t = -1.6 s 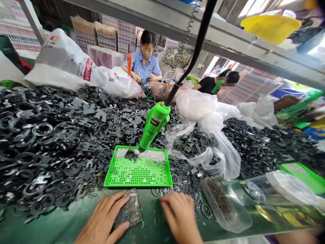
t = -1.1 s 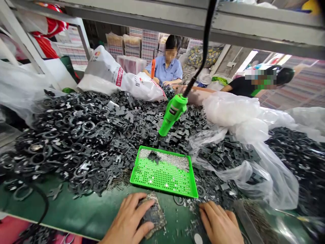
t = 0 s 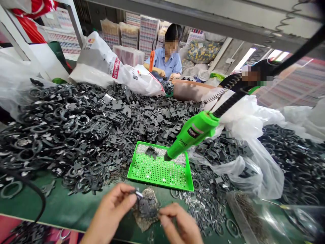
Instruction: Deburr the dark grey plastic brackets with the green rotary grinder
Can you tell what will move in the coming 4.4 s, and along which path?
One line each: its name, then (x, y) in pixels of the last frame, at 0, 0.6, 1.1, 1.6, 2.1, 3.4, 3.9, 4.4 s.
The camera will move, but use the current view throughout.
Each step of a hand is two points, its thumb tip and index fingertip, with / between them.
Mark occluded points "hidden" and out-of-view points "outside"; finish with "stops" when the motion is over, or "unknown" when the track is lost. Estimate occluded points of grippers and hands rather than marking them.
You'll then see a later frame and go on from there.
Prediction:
left hand: (133, 192)/(132, 191) (140, 217)/(142, 219) (115, 184)/(118, 185) (122, 184)/(128, 185) (138, 201)/(136, 199) (139, 215)/(150, 208) (94, 183)/(101, 175) (99, 148)/(102, 146)
right hand: (164, 217)/(160, 218) (148, 214)/(150, 206) (155, 203)/(159, 213) (144, 195)/(147, 206) (148, 208)/(153, 218) (159, 207)/(161, 215) (160, 200)/(167, 211) unknown

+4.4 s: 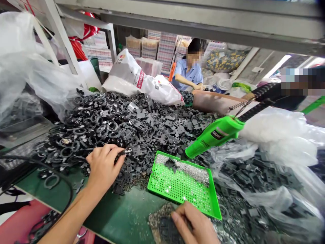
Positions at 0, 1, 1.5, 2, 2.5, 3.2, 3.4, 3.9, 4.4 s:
dark grey ring piece: (120, 153) (157, 223) (157, 222) (163, 224) (166, 223) (166, 223) (166, 222) (172, 217) (172, 217)
dark grey bracket cover plate: (171, 165) (171, 165) (171, 165) (171, 165) (171, 165) (171, 165) (171, 165) (172, 172) (184, 200)
left hand: (125, 154)/(127, 152) (162, 231)/(165, 214) (164, 233)/(166, 212) (162, 230)/(168, 219) (163, 229)/(166, 223) (166, 231)/(168, 223) (166, 231)/(167, 223) (160, 211)/(159, 199) (180, 202)/(181, 195)

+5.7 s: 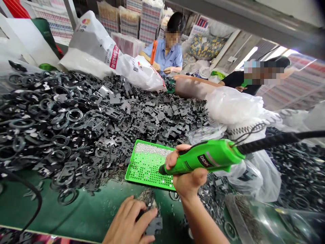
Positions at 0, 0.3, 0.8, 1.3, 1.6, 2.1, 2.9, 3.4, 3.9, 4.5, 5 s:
green rotary power tool: (204, 158) (189, 161) (221, 208) (231, 243) (233, 242) (207, 222) (195, 165) (185, 222) (171, 209) (174, 162) outside
dark grey ring piece: hidden hidden (143, 194) (141, 195) (140, 198) (141, 195) (140, 192) (138, 192) stops
dark grey bracket cover plate: (153, 224) (145, 216) (143, 217) (145, 223) (144, 221) (144, 217) (144, 213) (138, 216) (138, 216) (142, 210) (144, 210)
left hand: (151, 226)/(154, 210) (144, 222)/(145, 203) (147, 230)/(143, 203) (143, 211)/(146, 212) (146, 236)/(141, 206) (145, 226)/(142, 206) (145, 222)/(137, 203) (144, 227)/(137, 204) (147, 223)/(138, 205) (144, 218)/(138, 199) (137, 217)/(139, 203)
right hand: (202, 171)/(177, 147) (185, 175)/(168, 154) (228, 236)/(183, 180) (217, 243)/(182, 219) outside/(190, 215) (218, 241)/(173, 207) (197, 191)/(167, 155) (171, 215)/(154, 207) (173, 217)/(140, 202) (175, 178)/(156, 155) outside/(156, 242)

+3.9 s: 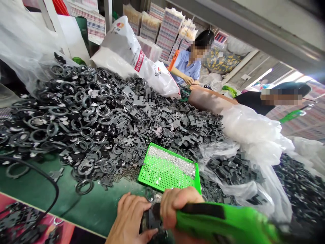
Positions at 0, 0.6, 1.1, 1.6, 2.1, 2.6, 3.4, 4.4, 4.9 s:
green rotary power tool: (218, 222) (205, 175) outside outside (203, 178) outside outside outside outside
dark grey bracket cover plate: (152, 220) (155, 215) (157, 214) (156, 215) (156, 215) (157, 216) (156, 214) (156, 214) (157, 216)
left hand: (159, 228)/(151, 208) (155, 222)/(151, 202) (147, 219)/(151, 206) (149, 223)/(151, 206) (154, 223)/(151, 205) (149, 222)/(152, 207) stops
right hand: (224, 231)/(180, 209) (212, 192)/(185, 164) outside outside/(204, 212) (210, 199)/(181, 166) unknown

